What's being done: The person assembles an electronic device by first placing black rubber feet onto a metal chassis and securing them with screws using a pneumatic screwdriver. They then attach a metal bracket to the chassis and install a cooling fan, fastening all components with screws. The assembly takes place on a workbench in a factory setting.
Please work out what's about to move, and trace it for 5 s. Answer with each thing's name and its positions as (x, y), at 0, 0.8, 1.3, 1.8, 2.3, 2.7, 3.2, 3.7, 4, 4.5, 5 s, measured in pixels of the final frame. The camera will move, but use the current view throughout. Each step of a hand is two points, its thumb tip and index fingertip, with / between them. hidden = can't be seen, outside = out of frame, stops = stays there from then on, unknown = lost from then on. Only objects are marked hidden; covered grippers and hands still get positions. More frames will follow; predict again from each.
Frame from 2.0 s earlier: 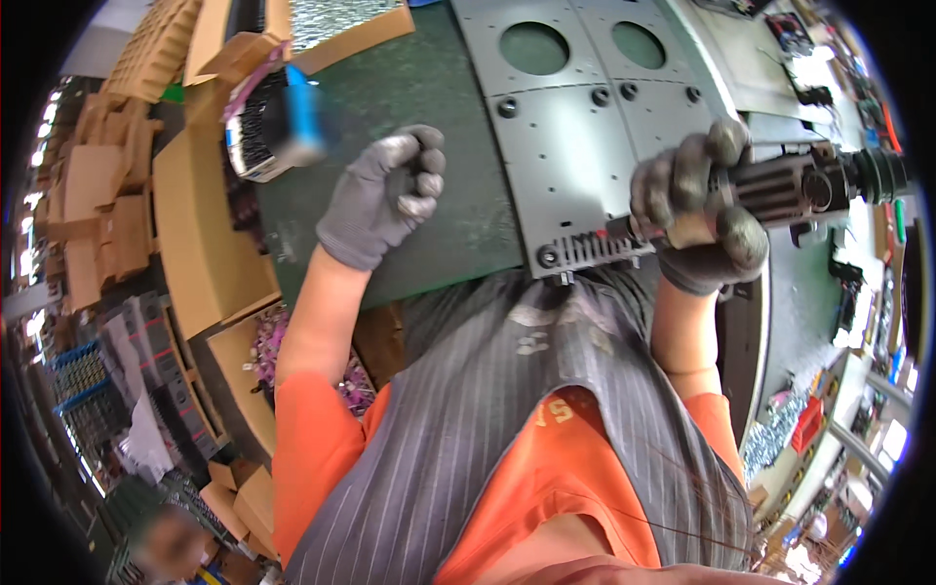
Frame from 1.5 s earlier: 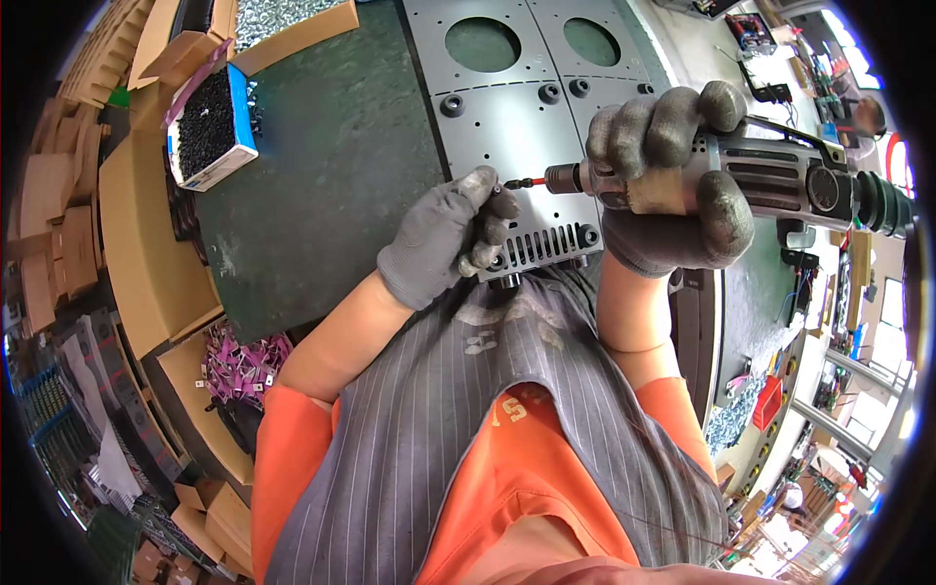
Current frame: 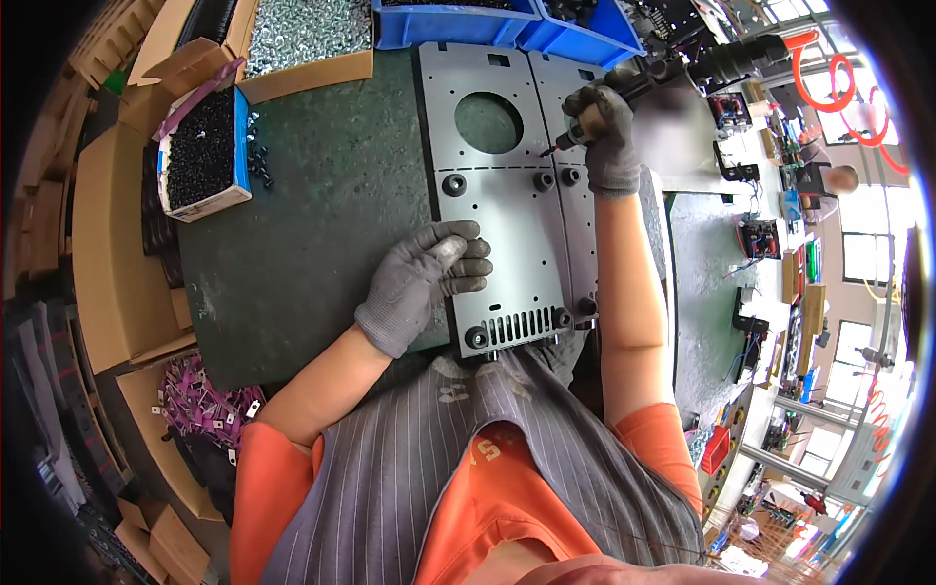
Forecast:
pneumatic screwdriver: (655, 79) (725, 290) (716, 305) (704, 301) (736, 152) (724, 140) (736, 170) (714, 249) (718, 263) (710, 273) (695, 216)
left hand: (449, 240)/(473, 233) (499, 239)/(499, 292) (515, 241)/(516, 285) (525, 251)/(530, 289) (502, 251)/(508, 265) (505, 255)/(509, 268) (509, 259)/(514, 258) (528, 264)/(539, 238) (526, 263)/(529, 249) (514, 263)/(519, 258) (520, 291)/(530, 262)
right hand: (603, 90)/(613, 77) (712, 306)/(726, 223) (710, 318)/(732, 247) (700, 314)/(721, 250) (711, 132)/(713, 129) (693, 124)/(699, 118) (723, 155)/(721, 135) (728, 255)/(727, 197) (710, 271)/(722, 210) (704, 286)/(716, 220) (712, 211)/(693, 179)

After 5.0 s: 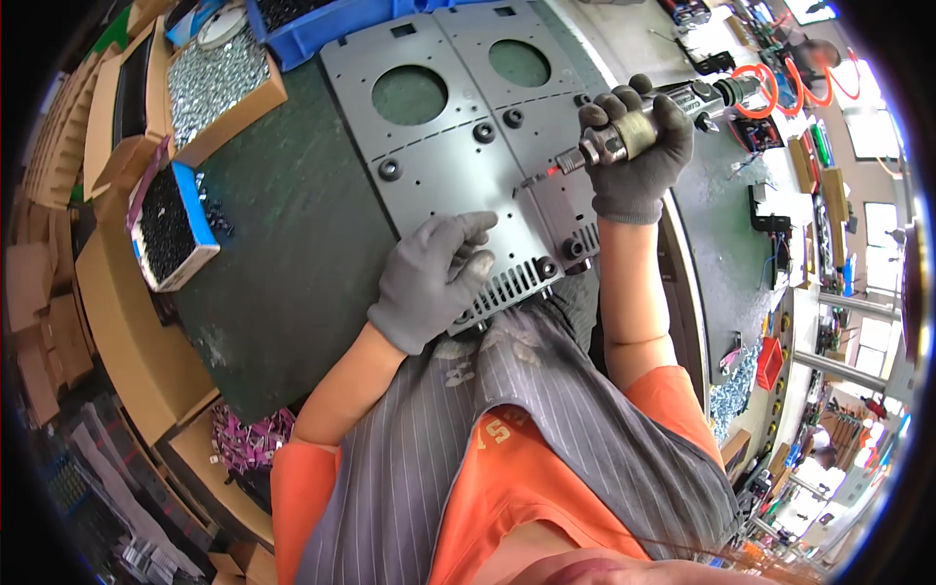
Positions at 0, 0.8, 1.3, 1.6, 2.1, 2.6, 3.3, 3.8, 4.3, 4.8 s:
pneumatic screwdriver: (658, 120) (660, 156) (657, 191) (650, 205) (645, 141) (691, 38) (641, 5) (612, 18) (753, 237) (664, 269)
left hand: (486, 256)/(488, 223) (469, 230)/(487, 213) (437, 214)/(465, 233) (449, 213)/(473, 238) (394, 195)/(470, 220) (439, 222)/(476, 225) (447, 227)/(479, 233) (443, 221)/(474, 222) (428, 227)/(456, 222) (434, 229)/(452, 222)
right hand: (676, 109)/(643, 80) (682, 155)/(641, 96) (657, 205)/(641, 113) (634, 237)/(628, 132) (672, 125)/(635, 87) (648, 27)/(654, 18) (601, 12)/(603, 4) (592, 18)/(591, 11) (731, 236)/(745, 210) (657, 261)/(677, 247)

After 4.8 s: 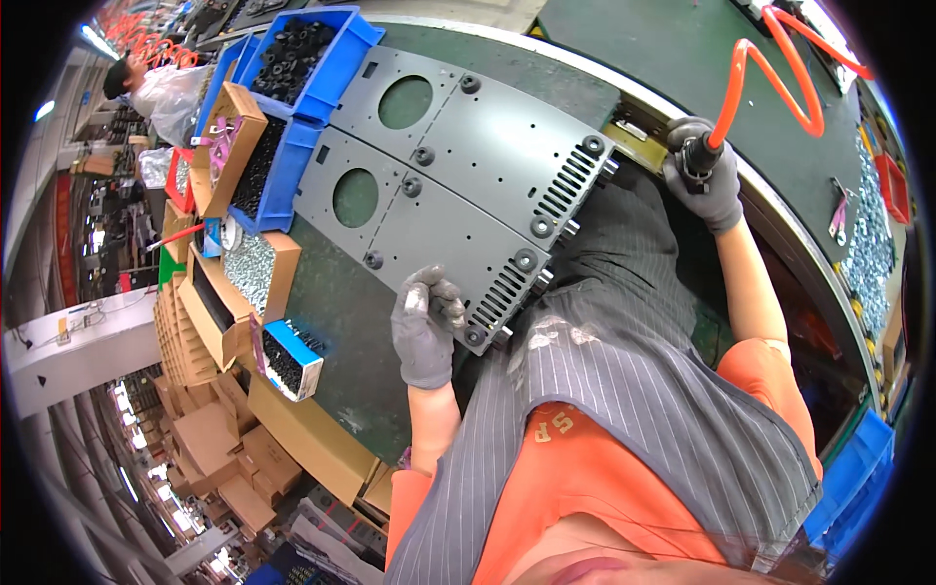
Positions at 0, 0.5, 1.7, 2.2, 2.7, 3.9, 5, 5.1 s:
pneumatic screwdriver: (698, 158) (681, 125) (678, 140) stops
grey metal chassis: (412, 231) (412, 231) (440, 217) (472, 200) (462, 263) (219, 339) (378, 251) (386, 233)
grey metal chassis: (465, 126) (465, 126) (531, 101) hidden hidden (531, 76) (464, 111) (430, 125)
left hand: (415, 289)/(434, 270) (421, 286)/(446, 269) (337, 228)/(346, 212) (340, 180)/(352, 164) (357, 323)/(329, 281) (123, 478)/(128, 449) (438, 326)/(423, 316) (452, 305)/(439, 297)
right hand: (671, 161)/(680, 131) (678, 139)/(698, 87) (386, 100)/(365, 62) unknown

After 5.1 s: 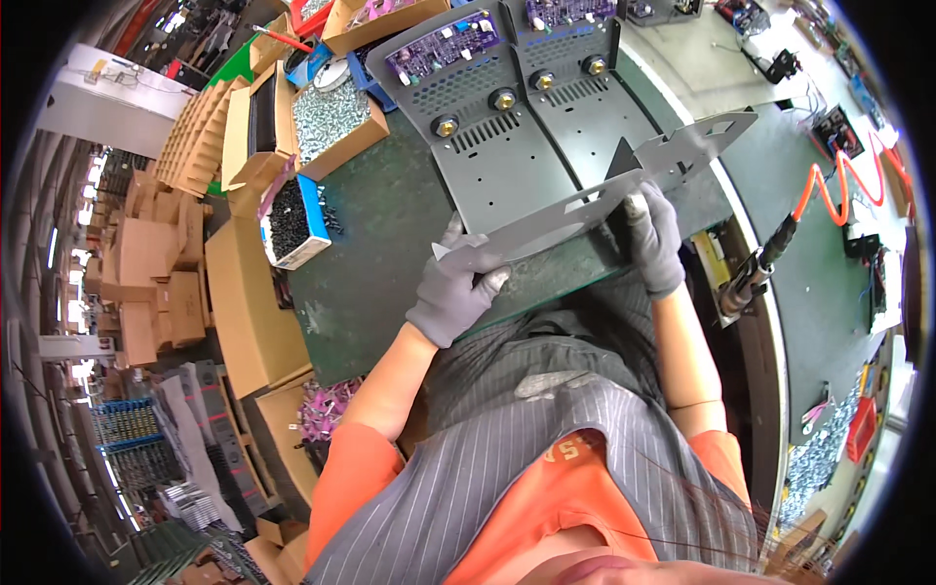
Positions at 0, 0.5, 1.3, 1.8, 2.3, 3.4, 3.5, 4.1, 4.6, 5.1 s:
grey metal chassis: (502, 173) (517, 154) (500, 147) (481, 151) (488, 148) (500, 160) stops
grey metal chassis: (603, 124) (609, 114) (608, 107) (608, 107) (608, 107) (608, 107) (608, 107) (608, 107) (631, 109) (627, 122)
red rocker switch: hidden hidden hidden hidden hidden hidden hidden (622, 274) (698, 133) (678, 112)
left hand: (501, 274)/(493, 260) (500, 262)/(494, 244) (484, 255)/(474, 226) (473, 251)/(449, 223) (465, 253)/(444, 222) (536, 329)/(516, 302) (594, 330)/(598, 310) (614, 268)/(646, 251) (686, 221)/(694, 213) (698, 132)/(646, 100)
right hand: (629, 198)/(620, 196) (630, 217)/(639, 191) (806, 434)/(802, 434) (801, 430)/(794, 430) (845, 360)/(845, 358) (842, 377)/(861, 358) (786, 365)/(813, 341) (666, 281)/(658, 256) (718, 153)/(725, 124) (704, 137)/(715, 98)

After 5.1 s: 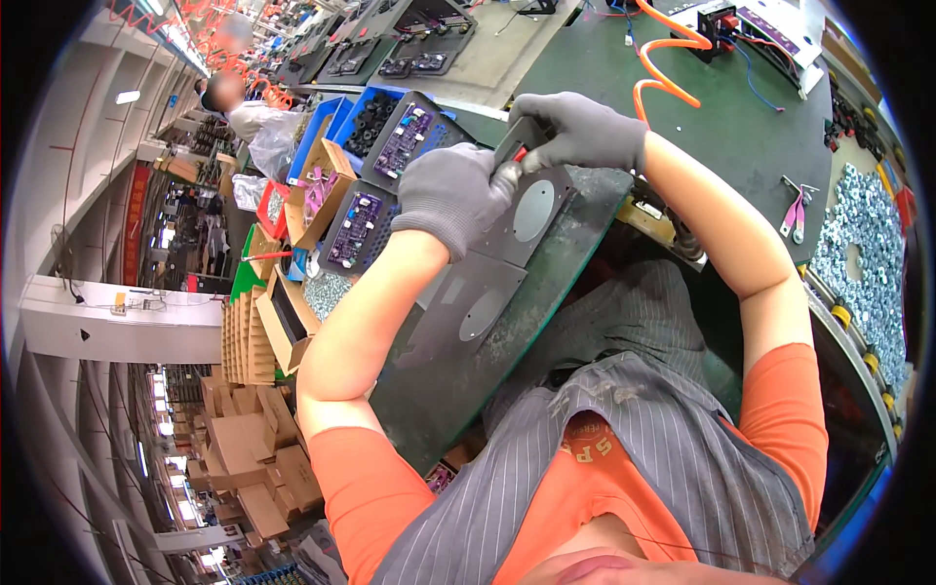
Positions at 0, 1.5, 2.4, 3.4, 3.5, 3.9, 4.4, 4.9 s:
grey metal chassis: (439, 292) (434, 264) (430, 258) (447, 277) stops
grey metal chassis: (505, 183) (481, 191) stops
red rocker switch: (519, 154) (558, 144) stops
red rocker switch: hidden (483, 293) (453, 286) hidden hidden hidden hidden hidden
black cooling fan: hidden hidden hidden hidden hidden hidden (397, 450) (312, 414)
black cooling fan: hidden hidden hidden hidden hidden hidden (409, 452) (338, 434)
left hand: (521, 170)/(480, 176) (445, 313)/(429, 297) (469, 294)/(443, 297) (397, 471)/(398, 473) (406, 464)/(406, 464) (407, 441)/(407, 442) (401, 449)/(406, 455) (312, 432)/(325, 412)
right hand: (533, 165)/(523, 125) (506, 290)/(501, 257) (485, 286)/(472, 243) (465, 195)/(479, 188) (474, 176)/(484, 173) (493, 167)/(497, 165) (445, 225)/(441, 203) (483, 224)/(511, 210)

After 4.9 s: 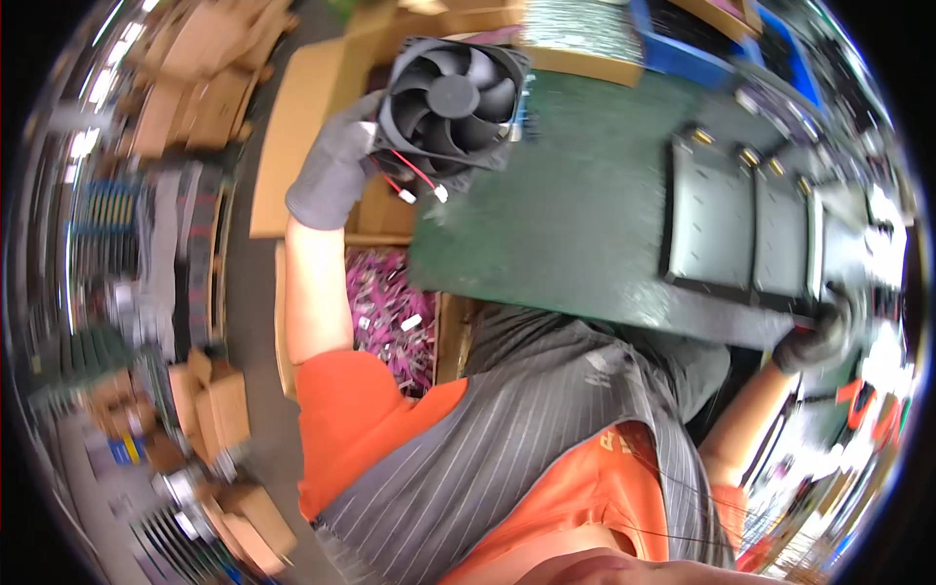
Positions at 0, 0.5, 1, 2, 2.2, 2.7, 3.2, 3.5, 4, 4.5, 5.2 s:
pneumatic screwdriver: (827, 421) (827, 421) (803, 404) (776, 446) (771, 451) (773, 460) (778, 471) (743, 425) (714, 434) (696, 456) (702, 439)
black cooling fan: (453, 99) (768, 231) (794, 255) stops
black cooling fan: (436, 164) (746, 238) (734, 250) stops
handful of black screws: hidden hidden hidden hidden hidden (644, 11) (641, 4) (615, 88) (626, 294) (660, 330) (689, 340)
left hand: (377, 110)/(409, 99) (740, 190)/(738, 205) (687, 180)/(674, 155) (650, 54)/(642, 47) (653, 53)/(640, 43) outside outside (633, 68)/(649, 68) (652, 273)/(665, 275) (696, 303)/(696, 327) (723, 328)/(715, 335)
right hand: (829, 307)/(819, 304) (809, 443)/(819, 430) (812, 406)/(794, 391) (740, 437)/(759, 420) (738, 435)/(752, 411) (748, 442)/(753, 415) (724, 502)/(742, 462) (706, 439)/(724, 392) (677, 460)/(684, 399) (651, 478)/(672, 416) (661, 464)/(683, 407)

